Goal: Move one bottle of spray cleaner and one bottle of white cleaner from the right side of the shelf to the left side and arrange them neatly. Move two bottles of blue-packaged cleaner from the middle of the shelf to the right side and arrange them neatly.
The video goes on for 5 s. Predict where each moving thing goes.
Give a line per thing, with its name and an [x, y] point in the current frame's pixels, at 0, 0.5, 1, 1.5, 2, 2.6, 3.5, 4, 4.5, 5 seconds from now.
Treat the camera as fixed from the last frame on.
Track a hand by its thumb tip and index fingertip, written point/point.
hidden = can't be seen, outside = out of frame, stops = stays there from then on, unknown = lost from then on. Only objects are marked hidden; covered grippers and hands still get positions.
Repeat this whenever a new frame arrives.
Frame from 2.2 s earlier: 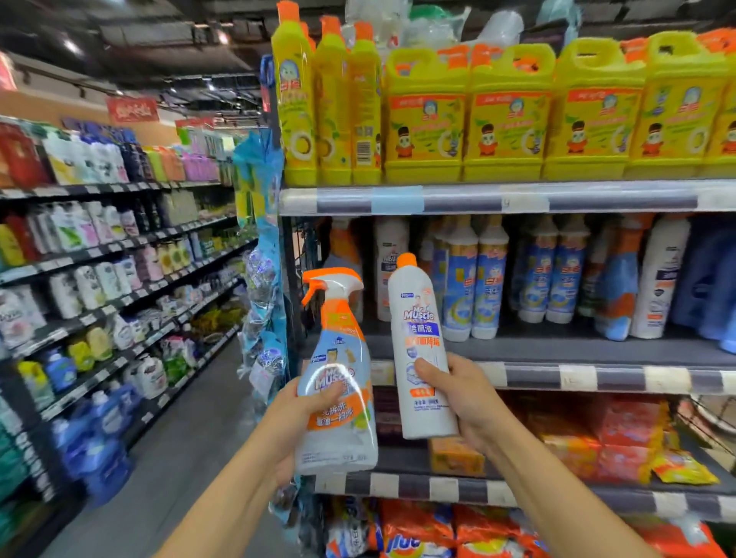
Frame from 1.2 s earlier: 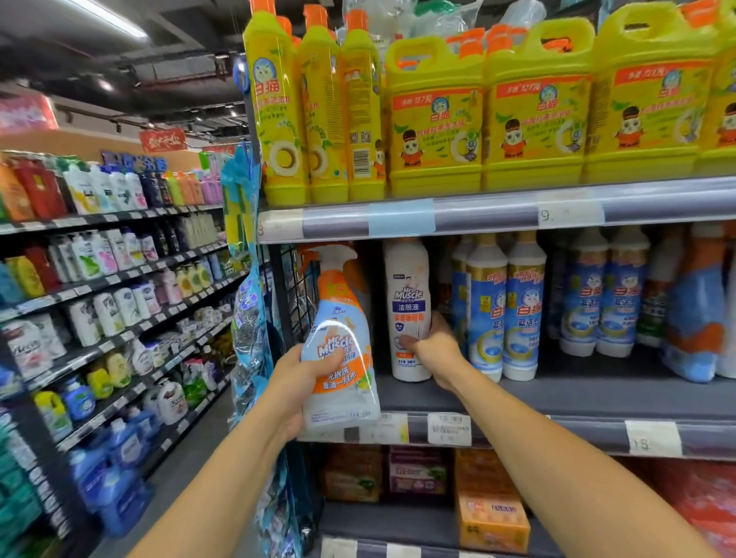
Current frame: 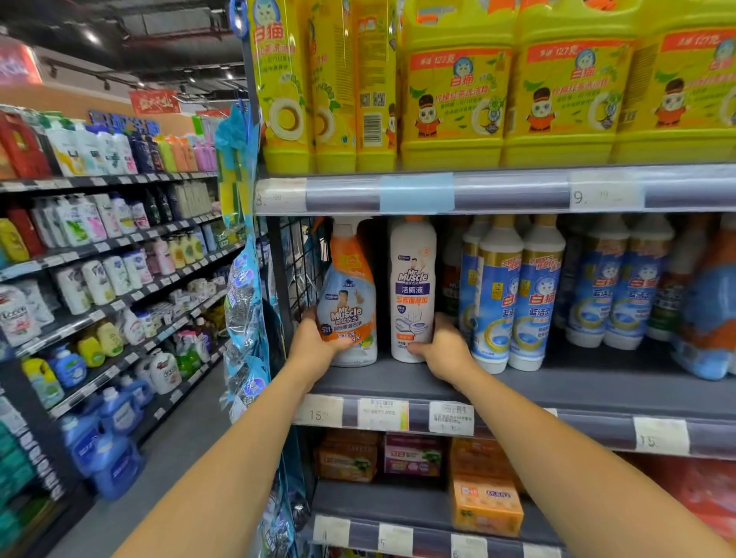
blue and orange spray bottle: [710, 305] [710, 305] [710, 305] [710, 305] [710, 305] [710, 305] [702, 285] [710, 300] outside outside
left hand: [353, 340]/[333, 311] [347, 335]/[328, 308] [356, 337]/[333, 331] [493, 452]/[482, 392] outside/[735, 511] outside [728, 344]/[673, 303] outside/[701, 315] outside/[720, 315] outside
right hand: [407, 347]/[424, 325] [406, 343]/[423, 324] [413, 363]/[428, 340] [586, 458]/[585, 399] outside outside outside outside outside outside

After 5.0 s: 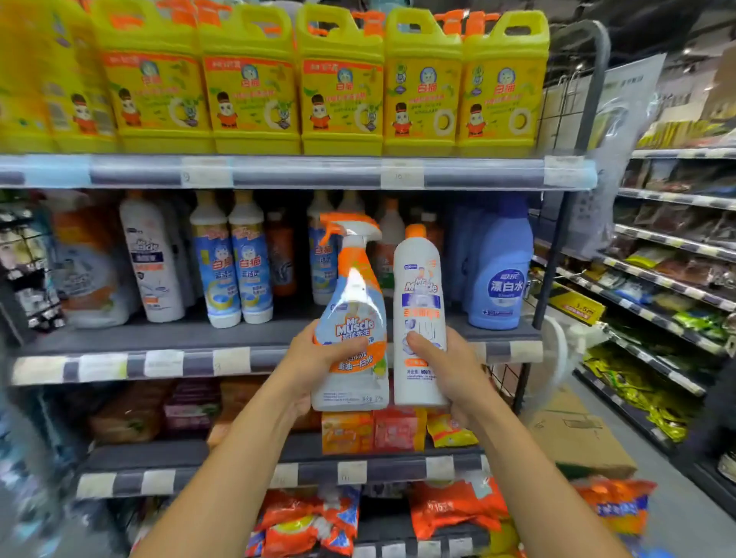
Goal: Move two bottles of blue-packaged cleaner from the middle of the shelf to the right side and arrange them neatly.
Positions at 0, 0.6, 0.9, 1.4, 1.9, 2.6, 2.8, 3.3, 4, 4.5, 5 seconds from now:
blue and orange spray bottle: [351, 322] [118, 488] outside outside [8, 314] [59, 288] [63, 287] [61, 295] [71, 281] [74, 278] [59, 276]
white Mr Muscle toilet cleaner bottle: [419, 316] [255, 438] [154, 442] [90, 327] [115, 273] [131, 268] stops
left hand: [370, 345]/[361, 328] [140, 521]/[148, 476] [8, 539]/[28, 499] outside [11, 327]/[14, 314] [57, 297]/[60, 283] [60, 296]/[64, 283] [61, 309]/[61, 293] [73, 300]/[68, 280] [73, 303]/[59, 286] [103, 326]/[24, 285]
right hand: [406, 336]/[409, 327] [243, 462]/[254, 439] [146, 456]/[162, 444] [84, 344]/[106, 337] [108, 291]/[127, 285] [124, 296]/[146, 277] [125, 295]/[149, 278] [125, 297]/[148, 279] [126, 303]/[152, 282] [137, 310]/[164, 289] [136, 326]/[164, 305]

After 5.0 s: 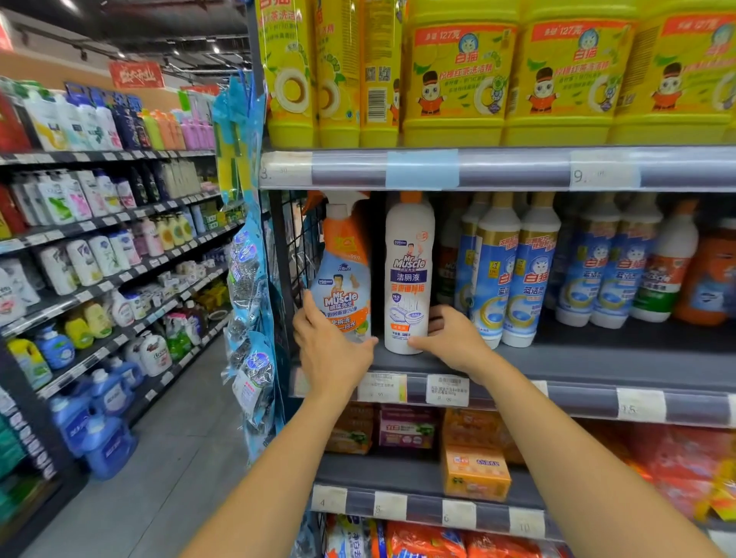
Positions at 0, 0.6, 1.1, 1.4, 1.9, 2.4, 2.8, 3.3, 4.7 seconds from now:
blue-label cleaner bottle with gold cap: [493, 272] [493, 272] [493, 272] [495, 274] [481, 273] [480, 272] [517, 276] [573, 272] [591, 274]
blue-label cleaner bottle with gold cap: [530, 270] [530, 270] [530, 270] [531, 272] [535, 275] [656, 277] stops
left hand: [378, 338]/[310, 290] [376, 337]/[307, 287] [435, 345]/[423, 320] [508, 325]/[479, 298] [509, 316]/[470, 291] [514, 318]/[473, 295] [549, 323]/[516, 295] [605, 318]/[568, 283] [610, 331]/[581, 303]
right hand: [406, 340]/[421, 316] [404, 339]/[414, 312] [535, 309]/[553, 299] [513, 307]/[537, 285] [519, 308]/[535, 287] [628, 306]/[644, 287] [631, 307]/[647, 285] [627, 308]/[649, 282] [705, 393]/[667, 347]

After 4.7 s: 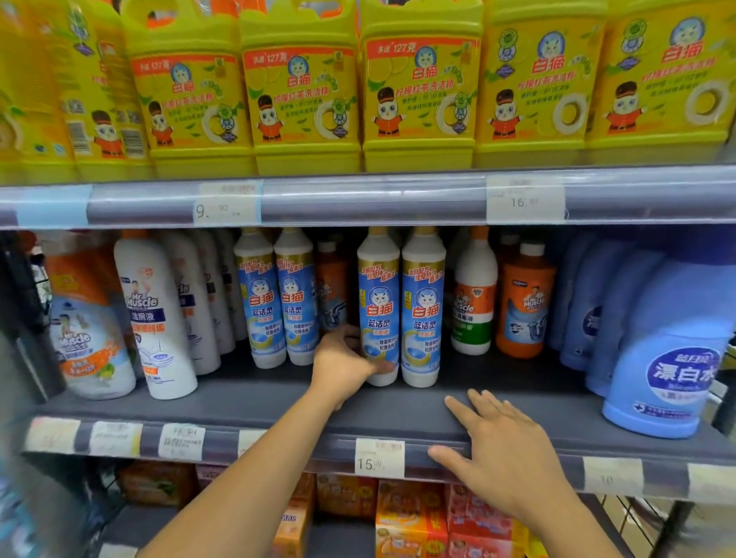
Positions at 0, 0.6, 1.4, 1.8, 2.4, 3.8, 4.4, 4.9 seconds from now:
blue-label cleaner bottle with gold cap: [260, 298] [260, 298] [267, 297] [272, 299] [248, 315] [349, 323] [370, 320] [371, 318]
blue-label cleaner bottle with gold cap: [298, 296] [298, 296] [300, 296] [299, 299] [292, 315] [427, 322] [423, 320] [420, 319]
left hand: [392, 367]/[368, 337] [388, 369]/[362, 336] [282, 340]/[260, 314] [286, 336]/[266, 313] [263, 355]/[249, 329] [374, 384]/[349, 346] [391, 384]/[366, 339] [394, 389]/[366, 343]
right hand: [433, 444]/[445, 385] [427, 442]/[447, 392] [279, 320]/[306, 301] [280, 331]/[302, 303] [274, 342]/[300, 318] [404, 367]/[435, 333] [404, 368]/[433, 336] [400, 372]/[431, 338]

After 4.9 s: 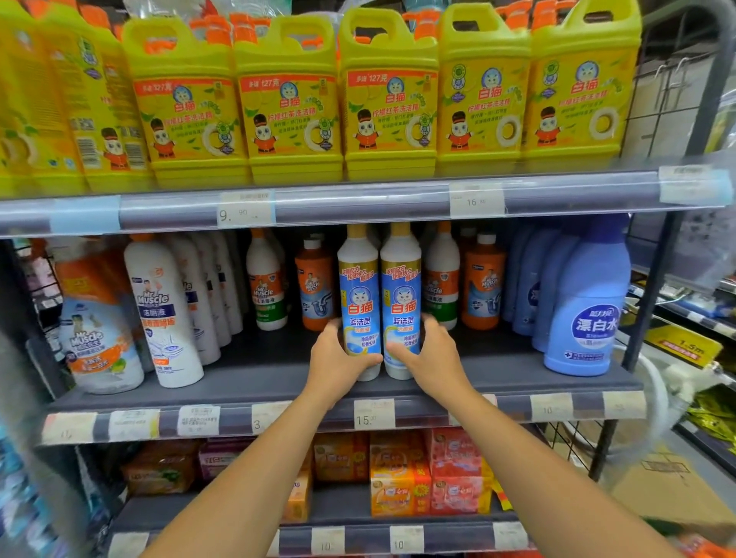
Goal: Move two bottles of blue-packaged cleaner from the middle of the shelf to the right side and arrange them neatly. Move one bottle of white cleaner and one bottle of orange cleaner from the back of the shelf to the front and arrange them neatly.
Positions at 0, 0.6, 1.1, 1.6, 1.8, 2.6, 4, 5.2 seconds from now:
white bottle with orange and green label: [442, 277] [442, 277] [442, 277] [442, 277] [442, 277] [442, 271] [484, 366] [245, 312]
orange bottle with white cap: [483, 283] [483, 283] [483, 283] [483, 283] [483, 283] [482, 278] [526, 335] [291, 316]
left hand: [383, 359]/[357, 323] [378, 360]/[356, 328] [377, 359]/[354, 324] [490, 374]/[477, 345] [474, 350]/[452, 317] [462, 301]/[425, 284] [506, 409]/[464, 363] [269, 348]/[247, 326]
right hand: [387, 344]/[410, 315] [425, 391]/[438, 355] [423, 393]/[435, 357] [494, 348]/[498, 319] [491, 323]/[502, 305] [461, 296]/[486, 283] [509, 351]/[518, 319] [265, 332]/[300, 321]

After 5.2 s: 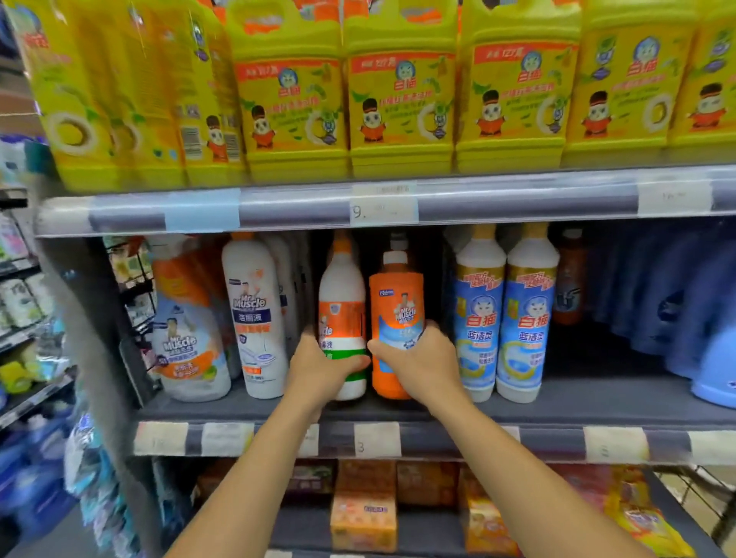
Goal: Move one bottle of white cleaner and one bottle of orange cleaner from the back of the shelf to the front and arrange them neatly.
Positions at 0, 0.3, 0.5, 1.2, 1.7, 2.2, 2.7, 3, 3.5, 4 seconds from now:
white bottle with orange and green label: [343, 319] [334, 303] [340, 297] stops
orange bottle with white cap: [398, 326] [399, 308] [402, 304] [403, 301] [401, 301] [401, 303] stops
left hand: [368, 360]/[339, 334] [362, 340]/[335, 323] [366, 336]/[338, 315] [372, 347]/[337, 324] [370, 348]/[341, 328] [365, 358]/[348, 345] [416, 417]/[402, 375] [579, 477]/[543, 424] [680, 458]/[633, 408] [627, 358]/[586, 341]
right hand: [369, 343]/[400, 331] [369, 327]/[409, 312] [373, 322]/[415, 307] [378, 347]/[410, 327] [376, 345]/[416, 324] [385, 350]/[394, 339] [474, 415]/[471, 378] [659, 469]/[647, 423] outside/[708, 398] [623, 344]/[613, 325]

